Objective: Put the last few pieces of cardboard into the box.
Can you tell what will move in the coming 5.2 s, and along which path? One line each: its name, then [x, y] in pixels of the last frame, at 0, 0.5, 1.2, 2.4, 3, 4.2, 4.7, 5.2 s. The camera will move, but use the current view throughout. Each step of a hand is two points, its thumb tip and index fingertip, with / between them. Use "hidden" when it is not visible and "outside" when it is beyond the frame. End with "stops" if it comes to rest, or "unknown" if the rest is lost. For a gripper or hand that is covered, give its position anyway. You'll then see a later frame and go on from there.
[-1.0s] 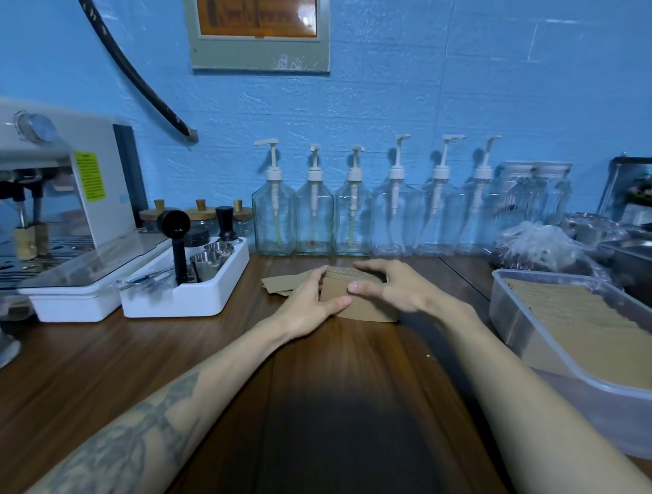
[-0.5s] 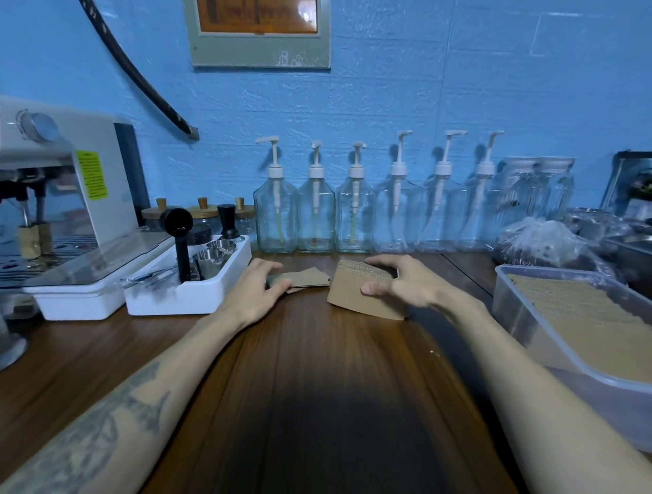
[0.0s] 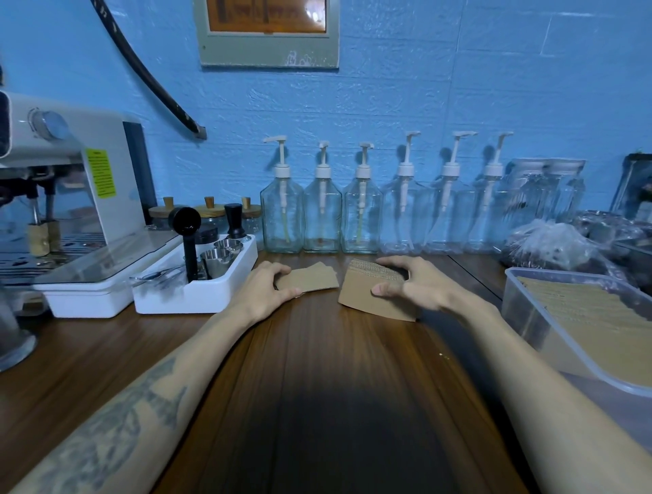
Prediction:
brown cardboard sleeve: [308, 278] [301, 266] [326, 297] hidden hidden hidden hidden hidden
brown cardboard sleeve: [298, 289] [298, 289] hidden [308, 280] [303, 276] [347, 303] hidden hidden
left hand: [299, 289]/[288, 269] [282, 268]/[268, 246] [323, 296]/[328, 270] [300, 277]/[280, 262] [293, 290]/[279, 268] [346, 305]/[339, 273] [370, 301]/[330, 248] [367, 304]/[342, 255]
right hand: [372, 288]/[375, 258] [372, 288]/[374, 259] [371, 283]/[372, 258] [367, 291]/[375, 261] [368, 291]/[375, 261] [367, 280]/[372, 260] [361, 274]/[365, 260] [358, 296]/[357, 261]

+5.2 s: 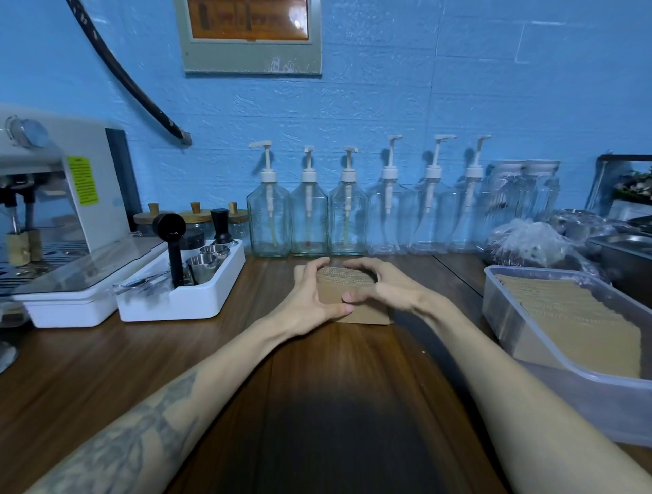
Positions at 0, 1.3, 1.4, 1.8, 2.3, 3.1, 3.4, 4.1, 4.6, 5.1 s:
stack of brown cardboard sleeves: [352, 296] [340, 300] [340, 298] [340, 301] [372, 328] outside outside [623, 380] [628, 396] outside
left hand: [353, 305]/[328, 258] [335, 317]/[312, 254] [334, 316]/[312, 253] [333, 323]/[315, 266] [351, 352]/[334, 282] [531, 319]/[525, 321] [503, 325]/[519, 322] [508, 311]/[502, 305] [505, 303]/[497, 301] [442, 294]/[437, 286]
right hand: [343, 297]/[342, 263] [333, 304]/[339, 268] [333, 302]/[337, 267] [335, 304]/[343, 274] [362, 320]/[374, 290] [625, 308]/[624, 267] [624, 320]/[618, 283] [578, 376]/[562, 311] [578, 368]/[562, 310] [500, 284]/[494, 257]

